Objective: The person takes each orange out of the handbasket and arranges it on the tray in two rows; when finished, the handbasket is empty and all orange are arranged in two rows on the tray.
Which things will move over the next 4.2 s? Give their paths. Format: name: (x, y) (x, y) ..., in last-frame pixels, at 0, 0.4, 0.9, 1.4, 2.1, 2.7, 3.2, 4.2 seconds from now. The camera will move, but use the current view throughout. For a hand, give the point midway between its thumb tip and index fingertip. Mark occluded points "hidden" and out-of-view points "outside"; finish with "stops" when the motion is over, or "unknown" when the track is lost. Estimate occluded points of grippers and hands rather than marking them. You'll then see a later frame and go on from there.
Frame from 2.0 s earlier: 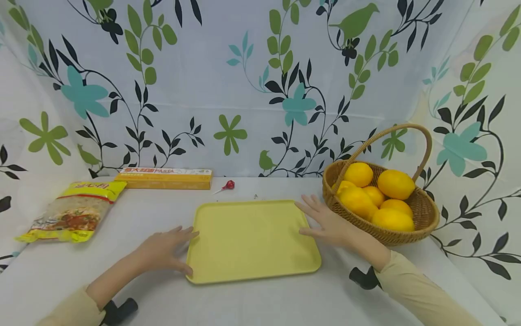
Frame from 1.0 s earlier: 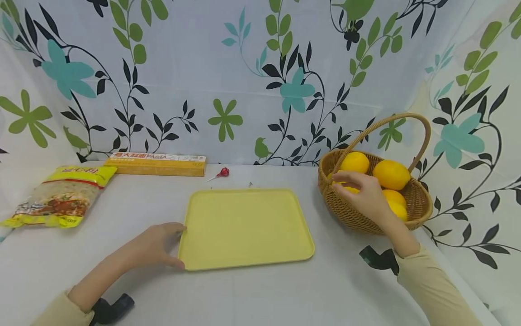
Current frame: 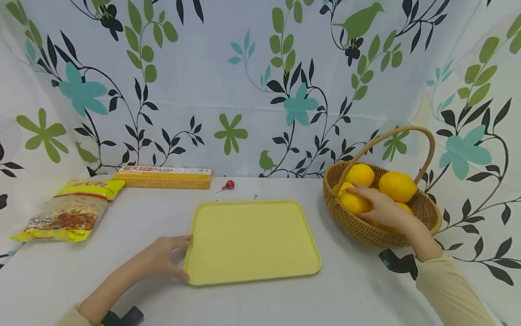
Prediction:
orange: (355, 201) (356, 203) (364, 198) (358, 197) (301, 194) (246, 197) (213, 199) (208, 206)
right hand: (346, 201) (348, 202) (361, 195) (356, 194) (298, 192) (244, 194) (210, 197) (206, 202)

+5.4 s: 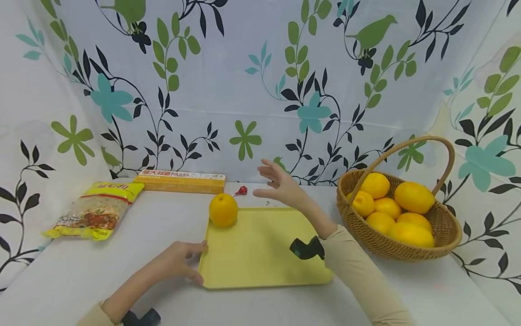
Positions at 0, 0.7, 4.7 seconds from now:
right hand: (254, 176) (338, 183) unknown

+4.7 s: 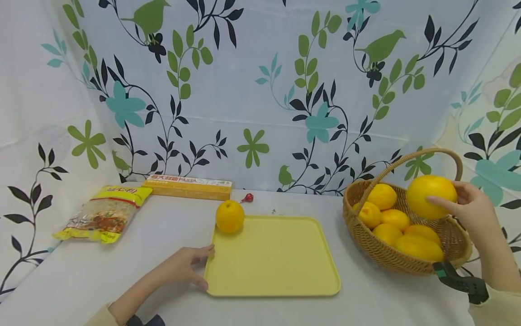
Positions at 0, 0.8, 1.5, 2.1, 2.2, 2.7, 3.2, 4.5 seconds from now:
orange: hidden (359, 195) (278, 198) (265, 207) (263, 208) (259, 216) stops

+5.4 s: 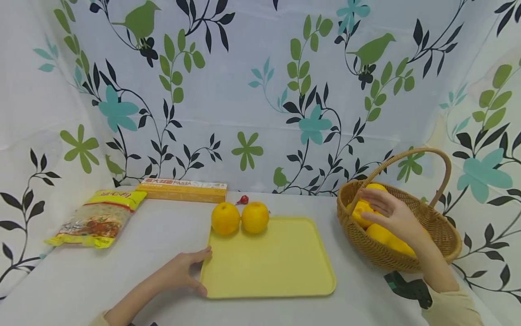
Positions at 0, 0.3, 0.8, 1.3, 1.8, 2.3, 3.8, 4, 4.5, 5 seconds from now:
orange: (405, 247) (405, 247) (405, 247) (405, 247) (407, 243) (406, 243) (383, 214) (366, 215) (324, 216) (297, 209)
right hand: (357, 202) (384, 208) (393, 213) (400, 226) (397, 236) (397, 238) (385, 212) (369, 215) (323, 210) (296, 202)

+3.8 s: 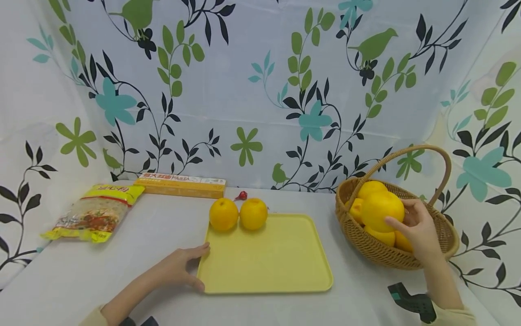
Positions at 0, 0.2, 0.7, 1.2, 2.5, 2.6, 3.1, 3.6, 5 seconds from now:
orange: (383, 211) (365, 213) (323, 213) (296, 205) (285, 213) stops
right hand: (384, 210) (367, 212) (322, 207) (295, 199) (282, 207) (282, 208) (283, 208) (296, 196) (377, 164)

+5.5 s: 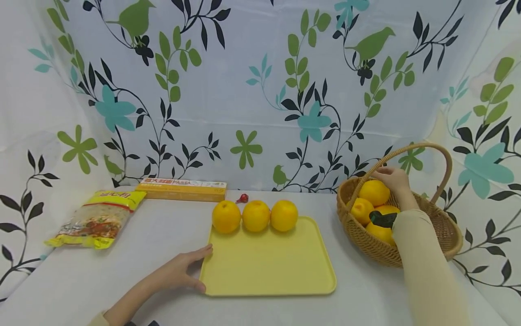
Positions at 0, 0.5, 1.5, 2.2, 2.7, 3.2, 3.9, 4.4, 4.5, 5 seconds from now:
orange: (374, 193) hidden hidden hidden (387, 188) (390, 189) (393, 198) (359, 210) (350, 215) (325, 215)

